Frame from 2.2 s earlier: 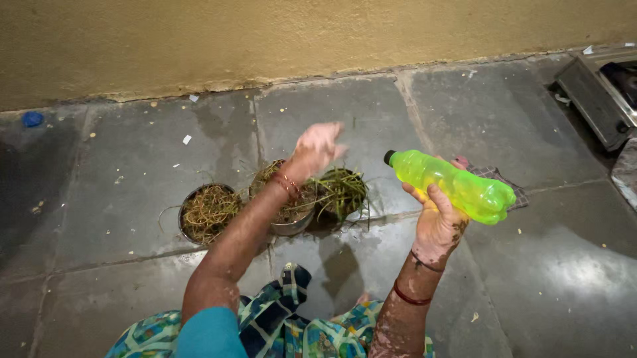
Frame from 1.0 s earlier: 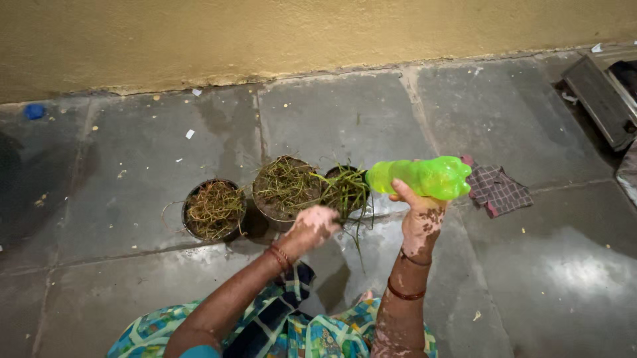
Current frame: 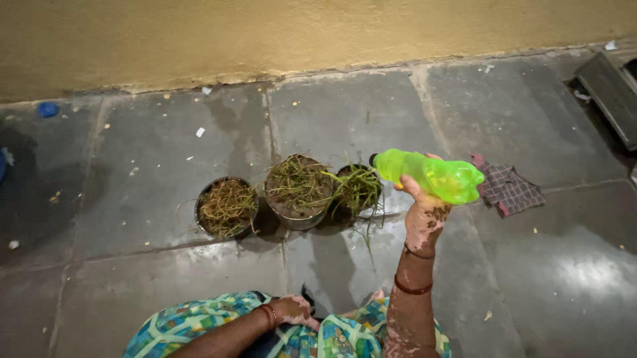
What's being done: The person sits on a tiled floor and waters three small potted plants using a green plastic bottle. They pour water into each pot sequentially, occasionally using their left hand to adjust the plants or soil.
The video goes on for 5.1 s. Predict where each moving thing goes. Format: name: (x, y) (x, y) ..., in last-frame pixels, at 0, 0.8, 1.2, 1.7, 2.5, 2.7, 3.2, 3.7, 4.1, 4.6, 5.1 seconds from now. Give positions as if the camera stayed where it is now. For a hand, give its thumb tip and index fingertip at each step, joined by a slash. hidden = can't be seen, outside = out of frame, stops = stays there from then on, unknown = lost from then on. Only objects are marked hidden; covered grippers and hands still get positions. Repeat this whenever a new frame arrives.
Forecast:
green plastic bottle: (428, 176) (340, 175) (354, 170) (338, 176) (263, 175) (244, 173) (225, 170) (223, 173) (217, 171) (217, 170) (223, 177)
left hand: (319, 330)/(300, 321) (254, 190)/(251, 177) (245, 186)/(246, 176) (209, 185)/(207, 178) (175, 184)/(194, 179) (179, 183)/(198, 178) (181, 184)/(198, 177) (167, 187)/(185, 176) (171, 186)/(187, 177) (176, 184)/(193, 175) (180, 183)/(199, 175)
right hand: (406, 177)/(434, 155) (318, 185)/(334, 151) (334, 178)/(352, 148) (318, 187)/(333, 155) (248, 192)/(254, 159) (229, 194)/(234, 156) (208, 190)/(216, 152) (208, 194)/(214, 158) (200, 193)/(209, 156) (198, 193)/(208, 155) (207, 199)/(215, 166)

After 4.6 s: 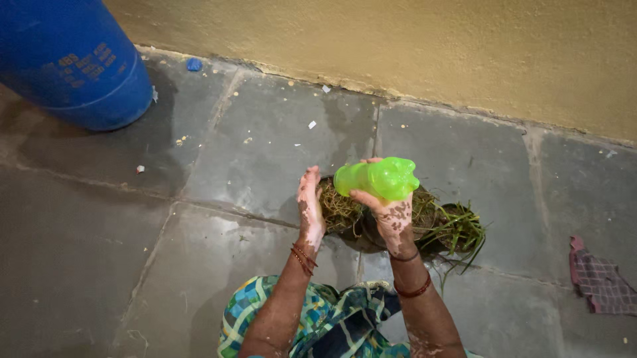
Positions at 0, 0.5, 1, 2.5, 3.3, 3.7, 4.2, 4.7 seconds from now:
green plastic bottle: (376, 179) (376, 186) (425, 196) (457, 220) (526, 238) (531, 236) (547, 243) (546, 245)
left hand: (307, 173)/(314, 167) (311, 173)/(320, 168) (320, 177)/(330, 174) (374, 211)/(371, 205) (372, 211)/(371, 204) (373, 214)/(374, 208) stops
right hand: (352, 195)/(371, 162) (355, 202)/(370, 173) (401, 206)/(423, 181) (435, 225)/(456, 199) (501, 238)/(524, 228) (509, 235)/(539, 222) (525, 245)/(554, 232) (521, 241)/(541, 232)

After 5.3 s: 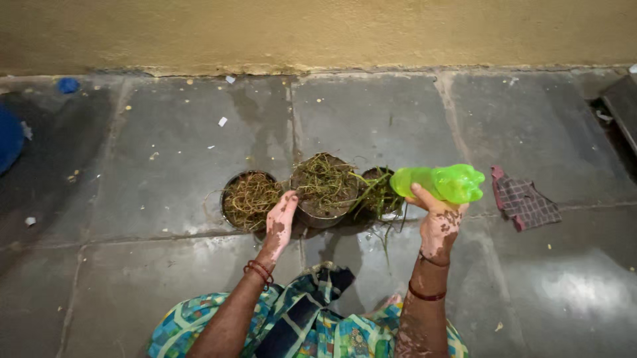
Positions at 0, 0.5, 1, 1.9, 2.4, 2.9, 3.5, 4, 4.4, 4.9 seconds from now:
green plastic bottle: (436, 184) (365, 188) (379, 186) (363, 159) (354, 140) (363, 139) (335, 133) (330, 154) (310, 168) (297, 173)
left hand: (293, 198)/(294, 193) (289, 196)/(294, 195) (290, 196)/(293, 194) (307, 306)/(310, 295) (293, 295)/(290, 294) (335, 288)/(332, 291) (340, 297)/(339, 288) (248, 213)/(240, 210) (220, 200)/(222, 201) (237, 186)/(234, 195)
right hand: (418, 187)/(441, 171) (343, 199)/(357, 165) (362, 195)/(376, 168) (364, 161)/(368, 154) (355, 137)/(358, 131) (366, 133)/(362, 130) (338, 132)/(337, 124) (329, 159)/(337, 143) (302, 183)/(310, 152) (283, 190)/(289, 153)

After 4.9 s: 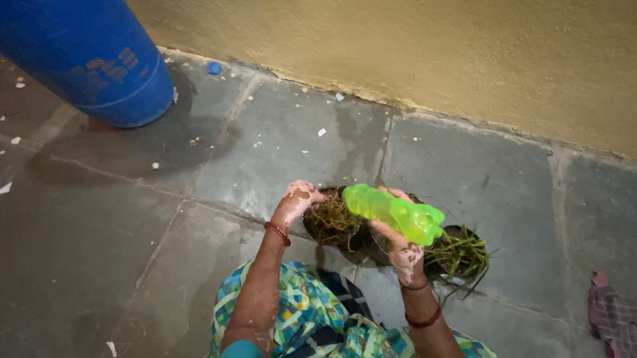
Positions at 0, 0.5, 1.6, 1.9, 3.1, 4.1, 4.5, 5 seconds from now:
green plastic bottle: (392, 212) (397, 213) (444, 208) (460, 209) (395, 218) (475, 211) (490, 216) (464, 217)
left hand: (323, 199)/(317, 205) (339, 204)/(339, 207) (325, 180)/(330, 182) (325, 182)/(331, 184) (308, 187)/(308, 186) (308, 193)/(308, 196) (323, 204)/(322, 205) (327, 200)/(327, 199)
right hand: (372, 224)/(390, 190) (381, 226)/(398, 191) (430, 216)/(455, 193) (444, 216)/(468, 195) (375, 231)/(392, 194) (450, 213)/(487, 194) (465, 219)/(505, 202) (438, 222)/(465, 196)

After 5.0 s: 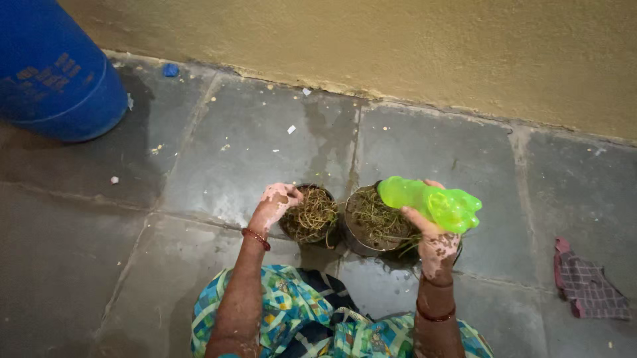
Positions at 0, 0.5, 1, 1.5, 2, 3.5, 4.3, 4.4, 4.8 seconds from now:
green plastic bottle: (428, 202) (451, 204) (446, 202) (446, 205) (445, 202) (480, 213) (546, 241) (538, 234) (515, 226)
left hand: (299, 199)/(299, 198) (300, 195)/(299, 193) (300, 194)/(301, 190) (299, 192)/(296, 186) (300, 192)/(296, 185) (299, 179)/(285, 165) (277, 169)/(278, 168) (278, 169)/(279, 168) (280, 169)/(284, 170)
right hand: (405, 210)/(427, 182) (423, 212)/(448, 186) (421, 210)/(445, 186) (420, 215)/(445, 188) (419, 210)/(445, 184) (450, 223)/(481, 199) (516, 240)/(560, 229) (504, 234)/(550, 223) (483, 228)/(511, 215)

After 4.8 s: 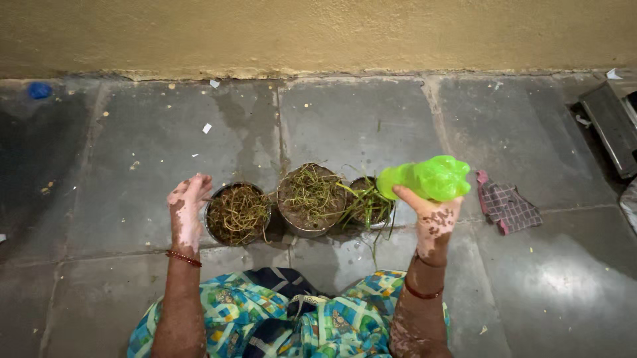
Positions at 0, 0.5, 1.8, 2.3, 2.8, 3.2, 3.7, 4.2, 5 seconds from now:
green plastic bottle: (423, 180) (420, 180) (348, 184) (265, 202) (252, 182) (246, 183) (252, 190) (283, 187) (351, 178)
left hand: (197, 177)/(204, 177) (198, 177)/(204, 177) (203, 177)/(209, 175) (182, 172)/(192, 168) (180, 170)/(189, 165) (181, 170)/(189, 165) (197, 169)/(202, 164) (245, 205)/(250, 185) (266, 217)/(261, 193)
right hand: (398, 189)/(419, 171) (395, 192)/(409, 176) (331, 200)/(342, 170) (245, 226)/(246, 188) (231, 205)/(237, 168) (225, 205)/(233, 169) (233, 213)/(241, 176) (272, 204)/(283, 170) (349, 180)/(355, 169)

